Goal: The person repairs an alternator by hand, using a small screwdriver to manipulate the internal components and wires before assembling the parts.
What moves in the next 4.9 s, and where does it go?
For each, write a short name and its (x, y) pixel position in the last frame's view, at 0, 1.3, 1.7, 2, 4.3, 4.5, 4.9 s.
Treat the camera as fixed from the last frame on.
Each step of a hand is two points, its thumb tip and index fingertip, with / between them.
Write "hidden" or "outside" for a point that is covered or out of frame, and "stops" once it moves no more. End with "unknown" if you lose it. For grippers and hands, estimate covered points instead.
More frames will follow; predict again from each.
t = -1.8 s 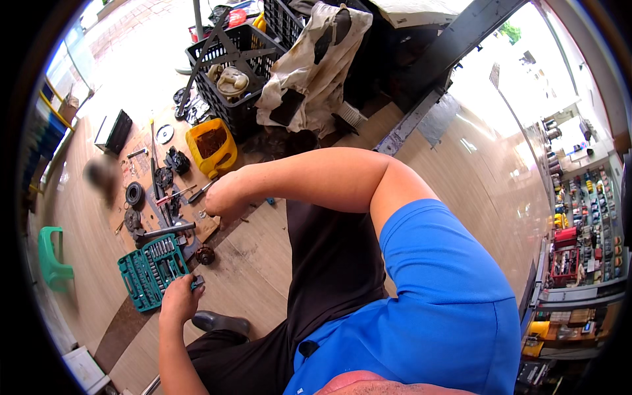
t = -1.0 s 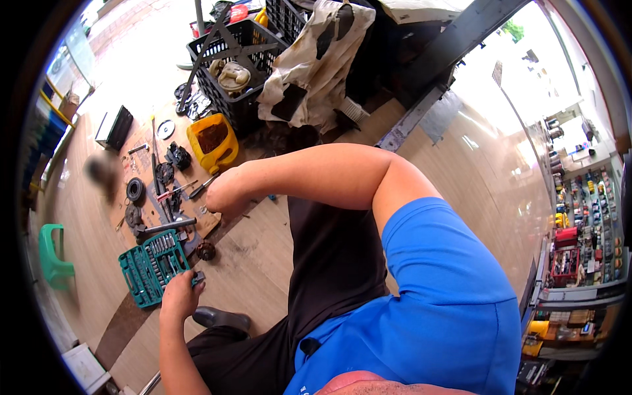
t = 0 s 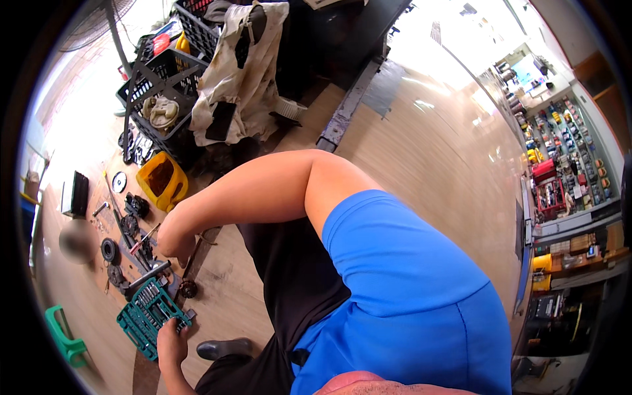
rusty metal pliers: (203, 236) hidden hidden hidden (184, 256) stops
right hand: (187, 269)/(182, 249) (193, 263)/(188, 248) (193, 261)/(189, 248) (193, 261)/(189, 248) (199, 257)/(195, 244) stops

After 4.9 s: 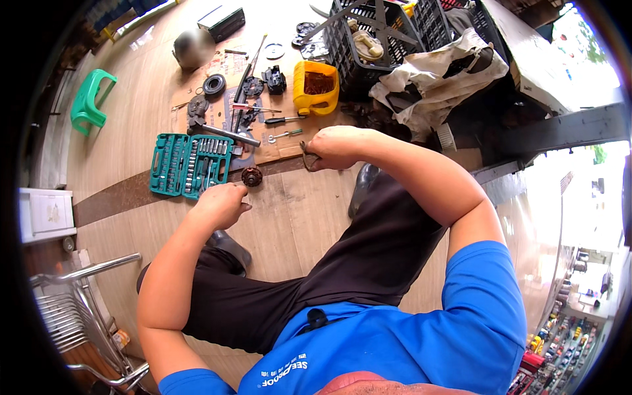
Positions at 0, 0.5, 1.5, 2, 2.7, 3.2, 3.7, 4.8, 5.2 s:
left hand: (248, 209)/(239, 200) (249, 208)/(240, 198) (246, 207)/(238, 198) (245, 207)/(237, 197) (244, 205)/(238, 193) (250, 207)/(248, 193) (205, 196)/(202, 188) (215, 169)/(211, 162) (226, 179)/(222, 170)
right hand: (316, 172)/(323, 158) (318, 171)/(325, 158) (313, 173)/(319, 162) (311, 172)/(317, 160) (306, 166)/(310, 152) (307, 148)/(315, 136) (300, 180)/(303, 167) (289, 154)/(296, 142) (281, 150)/(282, 142)

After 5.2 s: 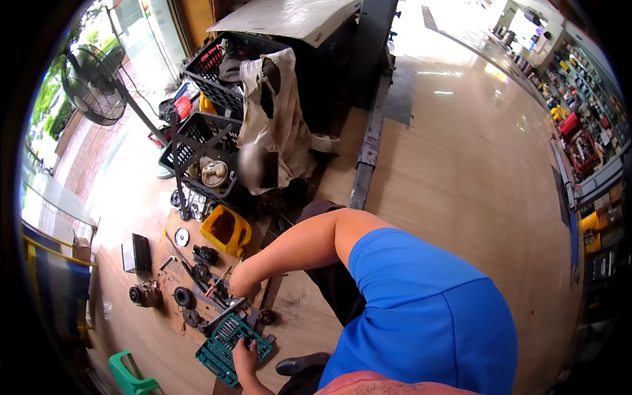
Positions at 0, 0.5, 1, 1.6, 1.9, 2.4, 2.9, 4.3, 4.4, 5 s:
right hand: (254, 300)/(249, 295) (250, 292)/(246, 281) stops

